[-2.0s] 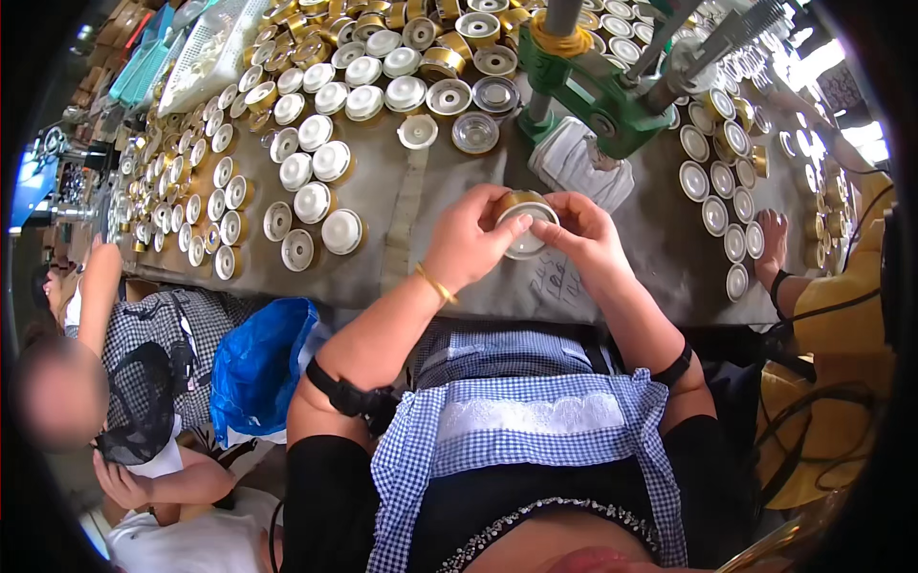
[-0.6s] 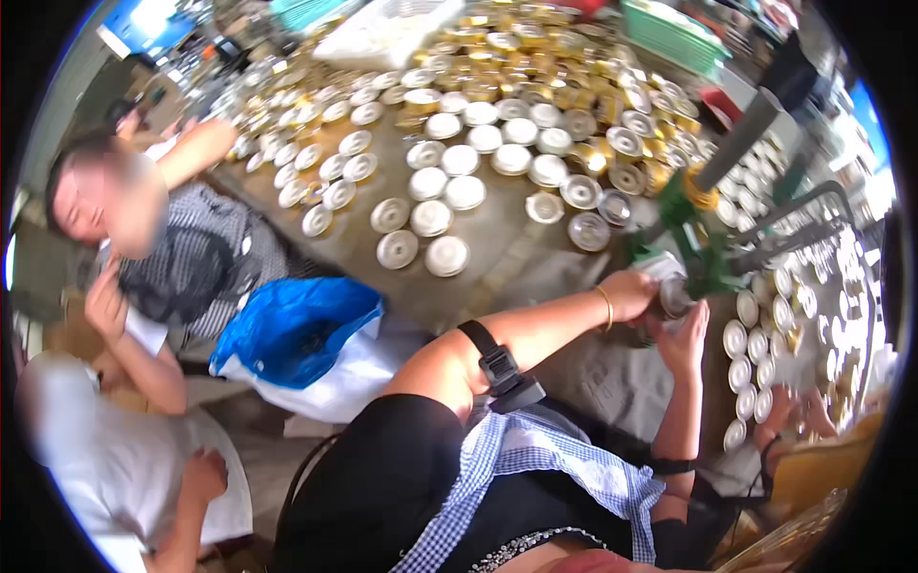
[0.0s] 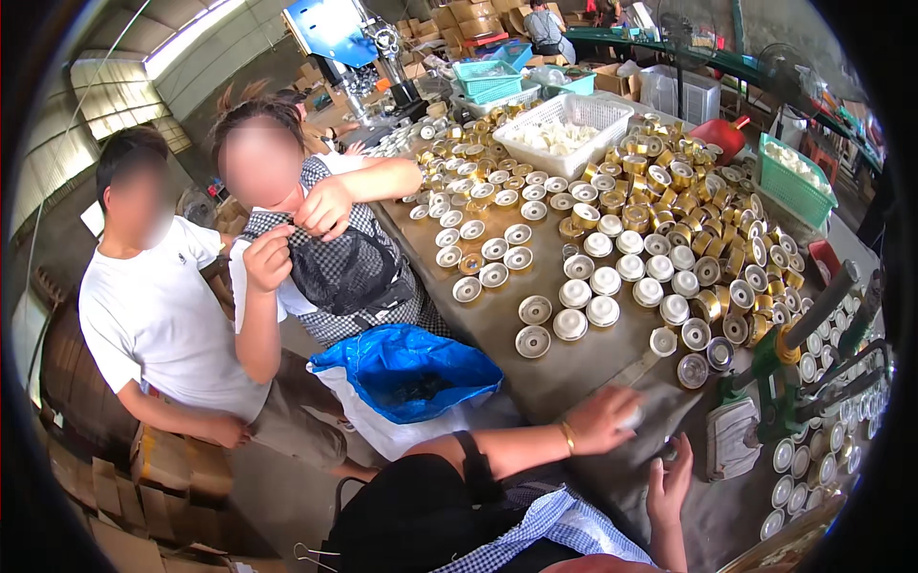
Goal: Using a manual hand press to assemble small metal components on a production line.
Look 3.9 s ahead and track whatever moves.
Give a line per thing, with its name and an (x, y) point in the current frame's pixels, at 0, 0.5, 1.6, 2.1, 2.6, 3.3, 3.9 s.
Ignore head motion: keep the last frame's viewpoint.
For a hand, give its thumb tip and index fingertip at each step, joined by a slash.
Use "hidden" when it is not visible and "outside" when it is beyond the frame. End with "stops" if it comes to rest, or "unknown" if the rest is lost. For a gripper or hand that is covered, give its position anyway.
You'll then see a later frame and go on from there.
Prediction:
green press lever handle: (862, 315) (862, 315) (862, 315) (862, 315) (852, 442) (814, 486) (870, 297)
gold cap with white insert: (767, 450) (785, 445) stops
gold cap with white insert: (627, 417) (679, 433) (683, 444) (726, 429) (736, 434) (737, 434) (765, 476)
left hand: (628, 435)/(642, 396) (672, 439)/(686, 405) (674, 455)/(686, 432) (723, 423)/(720, 410) (739, 417)/(740, 412) (732, 415)/(739, 407) (638, 388)/(633, 346)
right hand: (664, 464)/(683, 440) (675, 455)/(723, 419) (684, 455)/(695, 439) (864, 407)/(864, 386) unknown

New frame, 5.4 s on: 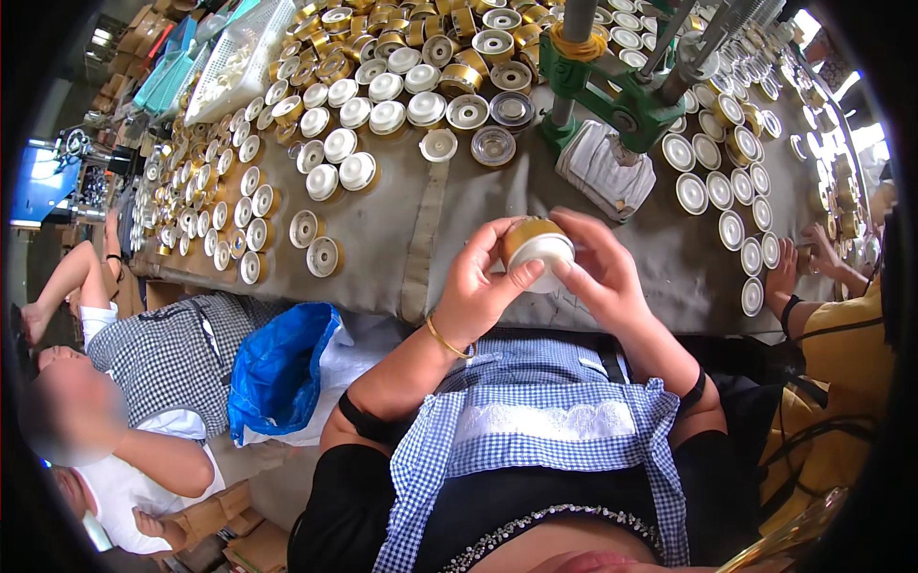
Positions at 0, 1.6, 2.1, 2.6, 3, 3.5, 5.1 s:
green press lever handle: hidden (789, 109) outside outside outside outside (806, 132)
gold cap with white insert: (539, 254) (615, 174) (618, 180) (680, 153) stops
gold cap with white insert: (357, 170) (357, 170) (357, 170) (357, 167) (498, 226) (545, 233) (627, 157)
left hand: (536, 264)/(524, 215) (603, 146)/(600, 139) (601, 163)/(614, 179) (380, 170)/(346, 155) (516, 252)/(502, 205) (543, 250)/(529, 186) (613, 137)/(611, 137)
right hand: (550, 274)/(565, 208) (784, 106)/(776, 100) (613, 204)/(635, 146) (677, 139)/(688, 113) (530, 242)/(541, 201) (562, 263)/(582, 196) (785, 165)/(774, 149)

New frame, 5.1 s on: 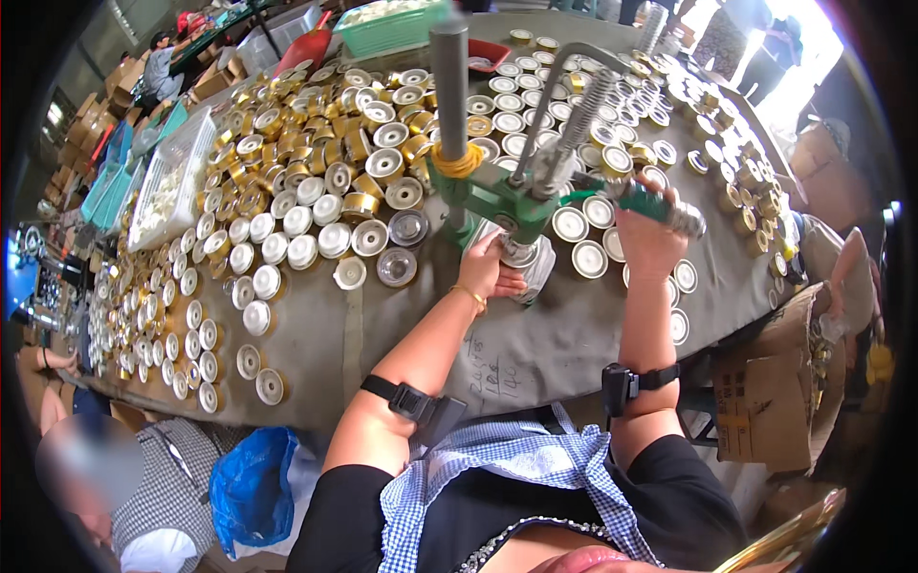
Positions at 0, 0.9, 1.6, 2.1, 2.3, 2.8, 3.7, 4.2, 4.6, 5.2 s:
green press lever handle: (653, 205) (528, 121) (528, 121) (528, 121) (528, 121) (528, 121) (528, 121) (528, 121) (608, 331) (499, 86)
gold cap with white insert: (516, 252) (485, 259) hidden hidden hidden hidden hidden hidden hidden hidden
gold cap with white insert: (303, 251) (303, 251) (305, 277) (423, 373) (427, 383) (428, 376) (435, 364) (454, 319) (469, 315) (549, 247)
left hand: (503, 233)/(505, 230) (413, 321)/(417, 310) (334, 280)/(312, 264) (446, 396)/(400, 344) (433, 377)/(433, 336) (433, 361)/(438, 339) (442, 345)/(438, 335) (462, 306)/(454, 288) (463, 288)/(470, 274) (349, 238)/(320, 222)
right hand: (671, 206)/(657, 195) (487, 232)/(496, 219) (546, 341)/(555, 314) (446, 372)/(440, 331) (461, 382)/(452, 332) (461, 363)/(452, 326) (459, 350)/(453, 328) (614, 92)/(563, 87) (707, 291)/(666, 304) (551, 268)/(572, 230)

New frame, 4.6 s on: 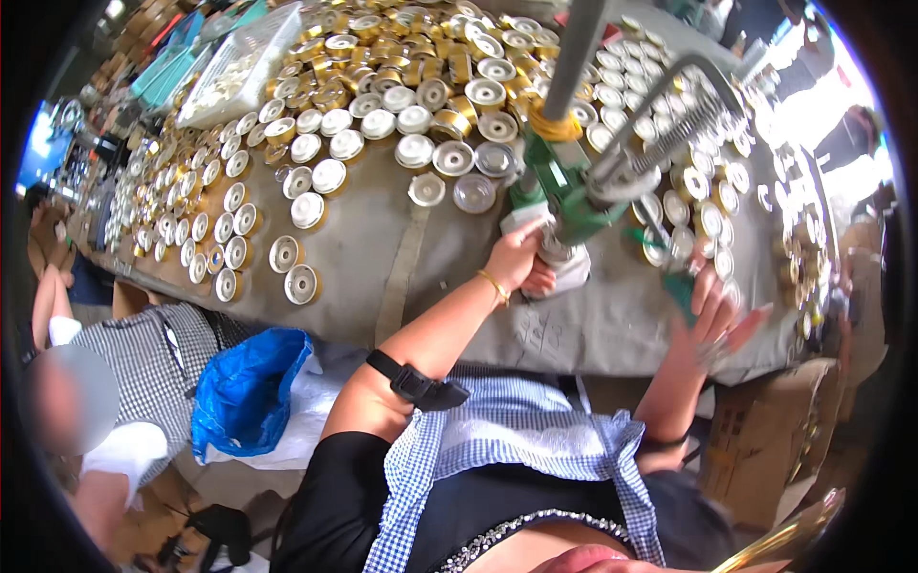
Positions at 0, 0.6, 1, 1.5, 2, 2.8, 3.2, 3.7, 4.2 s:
green press lever handle: (694, 304) (679, 45) (679, 45) (679, 45) (679, 45) hidden hidden hidden (729, 118)
gold cap with white insert: (554, 252) (647, 212) (637, 257) (658, 206) stops
gold cap with white insert: (415, 152) (415, 139) (420, 147) (406, 145) (412, 150) (534, 301) (530, 297) (535, 280) (556, 244)
left hand: (539, 229)/(546, 218) (430, 148)/(406, 124) (433, 158)/(415, 131) (398, 178)/(389, 139) (424, 166)/(401, 133) (531, 318)/(526, 267) (527, 298)/(522, 268) (523, 266)/(522, 261) (543, 221)/(547, 213)
right hand: (767, 306)/(735, 301) (626, 238)/(657, 209) (592, 282)/(618, 252) (597, 271)/(611, 245) (609, 254)/(616, 225) (542, 323)/(552, 272) (546, 306)/(545, 276) (562, 280)/(569, 266) (744, 114)/(692, 93)

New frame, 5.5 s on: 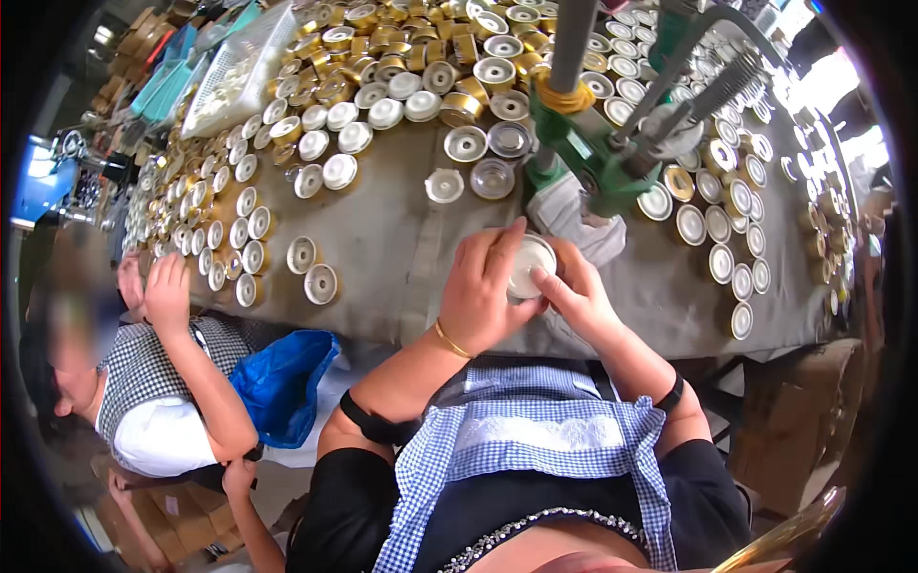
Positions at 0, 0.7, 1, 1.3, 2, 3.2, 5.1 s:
gold cap with white insert: (528, 266) (545, 271) (547, 265) (561, 231) (589, 214) hidden hidden
gold cap with white insert: (340, 170) (340, 170) (340, 170) (340, 170) (340, 170) (545, 275) (579, 228)
left hand: (531, 284)/(510, 215) (547, 256)/(541, 237) (553, 250)/(542, 241) (562, 223)/(545, 227) (570, 207)/(576, 191) (582, 324)/(552, 216) (581, 201)/(583, 196)
right hand: (538, 275)/(535, 244) (559, 271)/(553, 255) (564, 252)/(560, 254) (689, 182)/(688, 168) (630, 208)/(653, 175) (577, 295)/(579, 244) (653, 219)/(668, 194)

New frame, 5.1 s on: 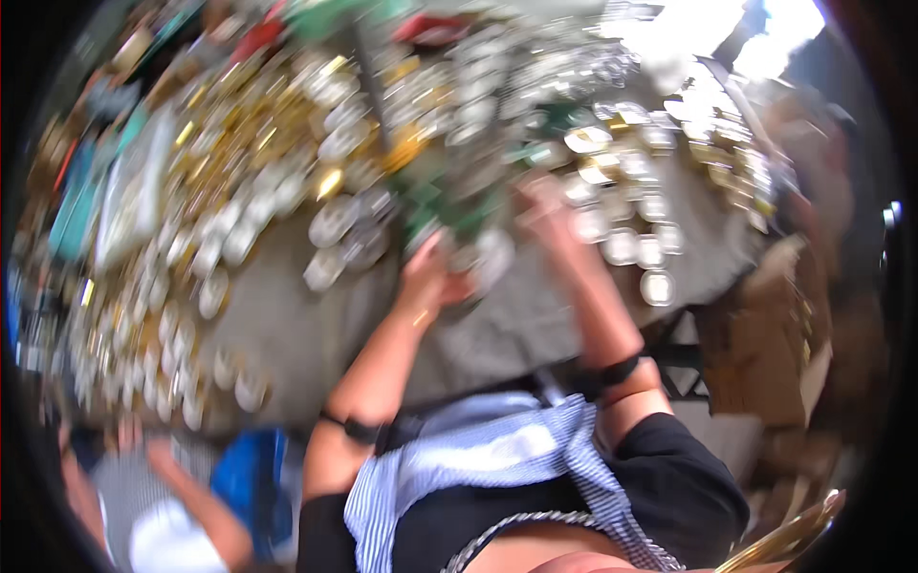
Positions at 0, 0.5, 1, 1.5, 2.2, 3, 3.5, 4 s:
green press lever handle: (441, 31) (441, 31) (441, 31) (441, 31) (441, 31) (441, 31) (441, 31) (609, 220)
gold cap with white insert: (462, 261) (518, 223) hidden hidden hidden hidden hidden hidden
gold cap with white insert: (234, 248) (234, 248) (234, 248) (330, 299) (416, 337) (444, 310) (435, 266) (474, 246)
left hand: (441, 243)/(445, 236) (275, 280)/(282, 274) (255, 264)/(226, 260) (349, 308)/(317, 274) (409, 342)/(402, 308) (439, 312)/(426, 296) (425, 272)/(409, 256) (446, 239)/(446, 224)
right hand: (514, 233)/(522, 203) (511, 244)/(504, 214) (556, 187)/(564, 160) (451, 312)/(445, 280) (431, 340)/(423, 306) (459, 312)/(449, 293) (555, 120)/(536, 109) (607, 164)/(616, 146)

